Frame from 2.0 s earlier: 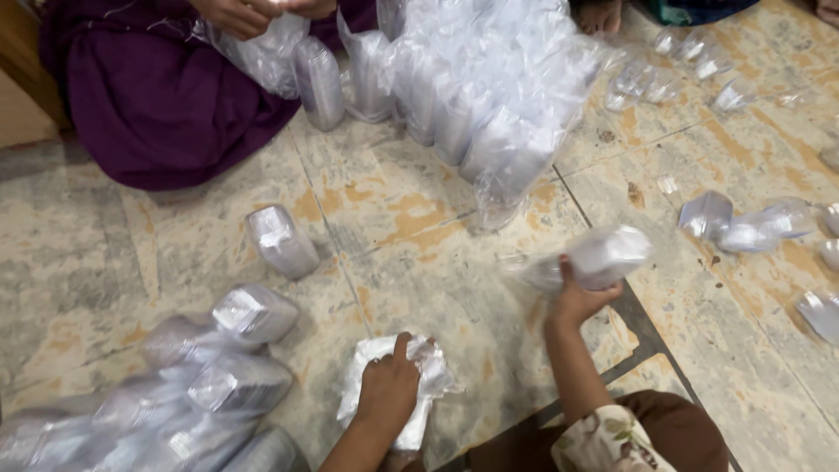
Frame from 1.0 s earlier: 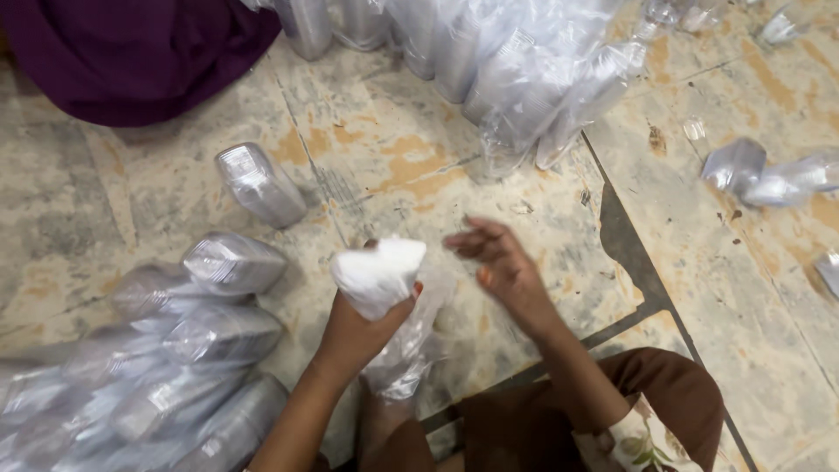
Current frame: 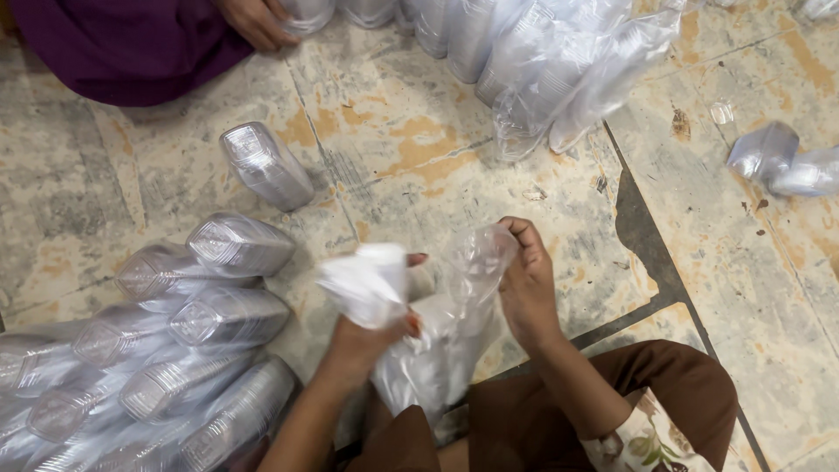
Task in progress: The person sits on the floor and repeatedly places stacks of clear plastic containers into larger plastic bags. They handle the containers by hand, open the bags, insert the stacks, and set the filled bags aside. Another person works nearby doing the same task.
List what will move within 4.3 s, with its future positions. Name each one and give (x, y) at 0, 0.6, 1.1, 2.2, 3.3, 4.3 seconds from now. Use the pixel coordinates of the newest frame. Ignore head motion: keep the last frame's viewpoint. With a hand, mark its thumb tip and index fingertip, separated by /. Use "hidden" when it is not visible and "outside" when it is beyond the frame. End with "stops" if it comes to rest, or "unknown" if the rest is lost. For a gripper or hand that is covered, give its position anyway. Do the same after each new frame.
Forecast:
bundle of plastic bags: (383, 308) (416, 327) (394, 308) (384, 367) (374, 382) (393, 368)
stack of clear containers: (266, 167) (266, 167) (266, 167) (266, 167) (266, 167) (319, 276)
clear plastic bag: (469, 288) (485, 323) (440, 341) (440, 275) (391, 280) (323, 276)
left hand: (415, 320)/(407, 279) (441, 330)/(438, 314) (425, 304)/(412, 275) (337, 297)/(352, 300) (303, 329)/(319, 312) (362, 319)/(338, 305)
right hand: (499, 239)/(493, 228) (465, 291)/(452, 234) (436, 314)/(429, 306) (419, 256)/(407, 233) (453, 213)/(440, 222) (337, 236)/(342, 222)

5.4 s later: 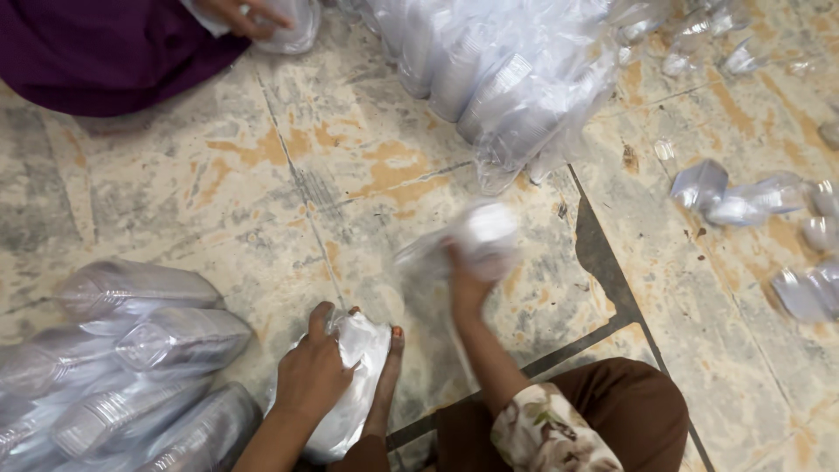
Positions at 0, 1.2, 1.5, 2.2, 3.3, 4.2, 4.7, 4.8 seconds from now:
bundle of plastic bags: (347, 380) (373, 405) (347, 392) (354, 334) (351, 338) (336, 355) (359, 367) (357, 338)
stack of clear containers: (480, 240) (559, 145) stops
clear plastic bag: (461, 246) (543, 159) stops
stack of clear containers: (181, 341) (181, 341) (175, 347) (464, 241) stops
clear plastic bag: hidden hidden hidden hidden (407, 366) (413, 335) (427, 392) (439, 401)
left hand: (355, 363)/(346, 331) (388, 411)/(401, 359) (401, 414)/(410, 356) (367, 323)/(365, 266) (392, 339)/(379, 302) (398, 397)/(396, 362) (360, 327)/(360, 305) (387, 332)/(384, 312)
right hand: (449, 242)/(503, 237) (273, 363)/(258, 289) (195, 389)/(143, 328) (454, 264)/(503, 216) (415, 321)/(391, 284) (425, 342)/(412, 312) (432, 299)/(418, 300) (418, 309)/(405, 288)

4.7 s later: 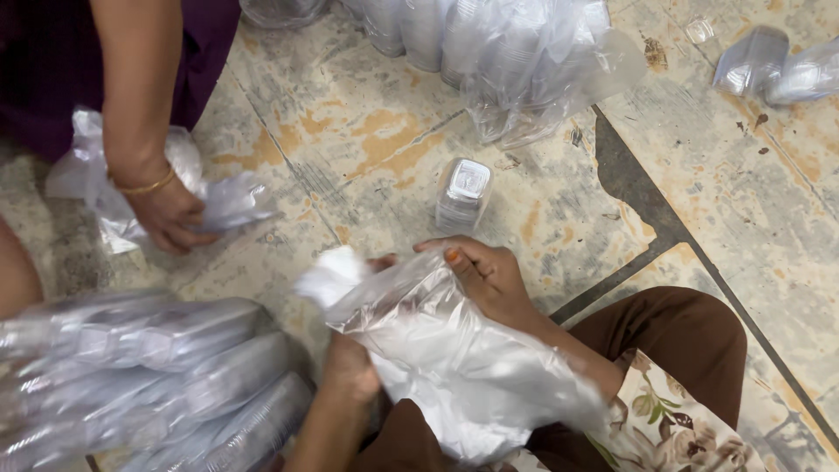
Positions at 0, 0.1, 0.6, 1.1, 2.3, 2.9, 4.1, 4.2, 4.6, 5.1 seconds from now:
bundle of plastic bags: (393, 334) (387, 308) (370, 304) (394, 290) (436, 300) (420, 315) (350, 306) (350, 311) (351, 303) (353, 310)
stack of clear containers: (464, 197) (464, 197) (464, 197) (464, 197) (464, 197) (459, 202) (539, 99) stops
clear plastic bag: (459, 347) (472, 354) (462, 331) (486, 335) (477, 212) (446, 209) (527, 118) stops
clear plastic bag: hidden hidden hidden hidden hidden hidden hidden hidden (433, 325) (433, 292)
left hand: (386, 298)/(384, 277) (414, 298)/(409, 279) (390, 311)/(399, 284) (433, 290)/(420, 265) (451, 261)/(432, 235) (438, 309)/(430, 285) (364, 298)/(354, 241) (380, 300)/(369, 246) (377, 286)/(378, 253) (393, 296)/(361, 245)
right hand: (444, 259)/(434, 263) (430, 272)/(415, 254) (463, 230)/(446, 243) (435, 276)/(432, 262) (487, 179)/(483, 177) (480, 244)/(494, 150) (472, 183)/(448, 162) (400, 296)/(405, 204) (439, 261)/(436, 202) (433, 267)/(438, 225)

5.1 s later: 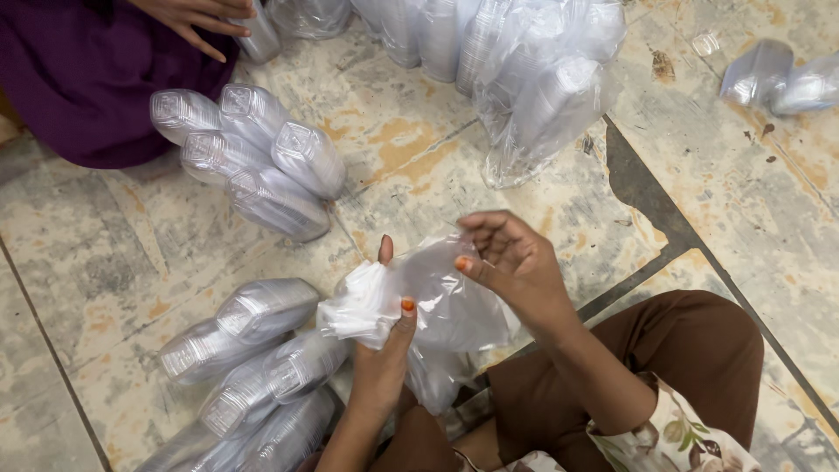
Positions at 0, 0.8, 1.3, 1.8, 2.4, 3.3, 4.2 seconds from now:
bundle of plastic bags: (374, 312) (358, 302) (375, 310) (404, 305) (370, 330) (362, 446) (390, 424)
stack of clear containers: (286, 435) (286, 435) (286, 435) (286, 435) (286, 435) (286, 435) (302, 414)
clear plastic bag: (452, 295) (443, 306) (450, 311) (487, 380) (472, 351) (290, 424) (311, 411)
left hand: (415, 299)/(381, 249) (409, 299)/(390, 278) (436, 316)/(421, 296) (437, 315)/(431, 299) (393, 336)/(411, 330) (356, 446)/(337, 438) (395, 447)/(377, 436)
right hand: (454, 270)/(457, 230) (469, 263)/(451, 251) (463, 277)/(453, 263) (453, 277)/(451, 279) (497, 228)/(484, 229) (310, 349)/(299, 340) (350, 411)/(321, 346)

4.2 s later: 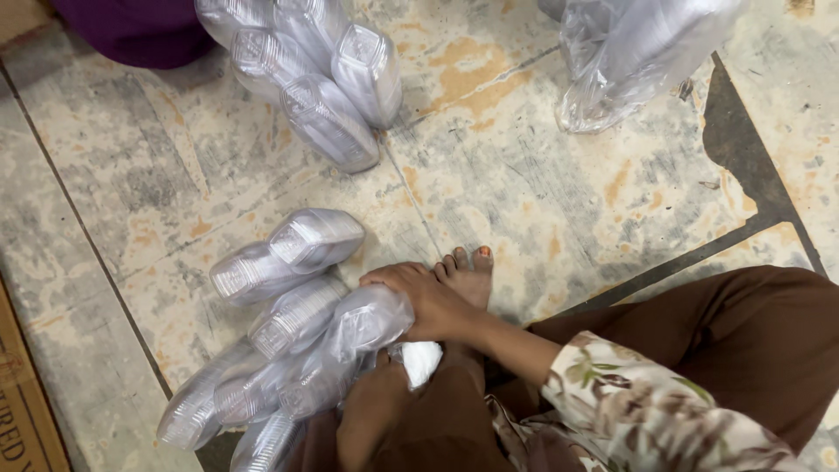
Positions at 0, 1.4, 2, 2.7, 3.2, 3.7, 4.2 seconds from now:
bundle of plastic bags: (417, 363) (500, 368) (565, 384) (404, 272) (400, 267) (397, 268) (400, 280)
stack of clear containers: (343, 347) (406, 340) (448, 343) (777, 21) stops
clear plastic bag: (347, 344) (401, 344) (448, 339) (795, 22) stops
stack of clear containers: hidden (332, 367) (373, 327) (543, 139) stops
clear plastic bag: hidden hidden hidden (532, 263) (521, 257) (505, 284) (533, 290)
left hand: (421, 385)/(403, 373) (533, 414)/(545, 356) (566, 448)/(586, 400) (477, 280)/(449, 202) (464, 273)/(435, 233) (470, 271)/(435, 233) (465, 287)/(436, 258)
right hand: (385, 348)/(360, 283) (397, 344)/(358, 307) (387, 330)/(367, 282) (566, 275)/(614, 157) (532, 233)/(539, 196) (528, 250)/(501, 213) (531, 263)/(520, 226)

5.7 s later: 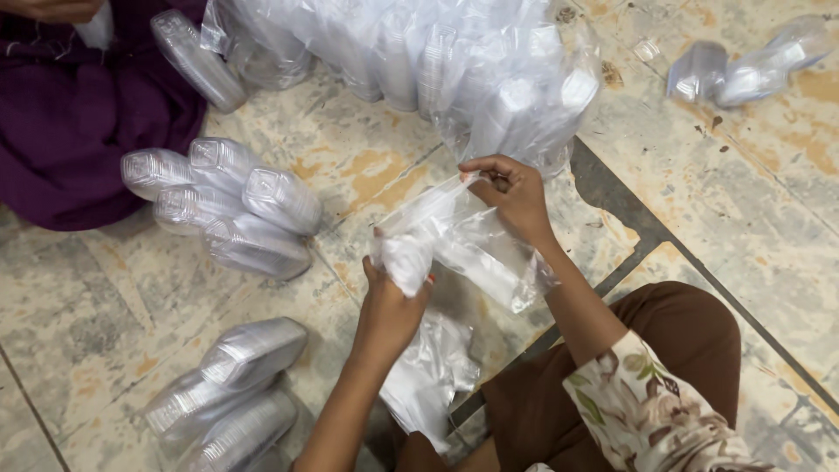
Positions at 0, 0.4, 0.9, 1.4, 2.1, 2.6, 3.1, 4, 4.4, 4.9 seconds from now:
bundle of plastic bags: (417, 334) (428, 357) (425, 351) (420, 360) (354, 332) (319, 334) (336, 341) (361, 334) (364, 345) (365, 393)
stack of clear containers: (439, 226) (444, 243) (436, 239) (526, 175) (523, 156) stops
clear plastic bag: (472, 239) (439, 242) (435, 237) (514, 181) (520, 170) stops
clear plastic bag: hidden hidden hidden hidden (437, 359) (417, 343) (430, 350) (475, 381) (470, 373) (462, 358)
left hand: (430, 281)/(413, 242) (423, 312)/(406, 294) (420, 329)/(408, 315) (417, 346)/(410, 332) (372, 313)/(347, 262) (358, 321)/(336, 309) (409, 342)/(389, 331) (407, 334)/(393, 307) (410, 343)/(403, 313) (386, 389)/(378, 362)
right hand: (474, 189)/(469, 173) (464, 221)/(458, 206) (419, 271)/(447, 216) (501, 200)/(558, 173) (434, 286)/(434, 230) (426, 284)/(417, 228) (427, 307)/(417, 298) (425, 307)/(418, 288) (428, 286)/(412, 266) (451, 265)/(449, 257)

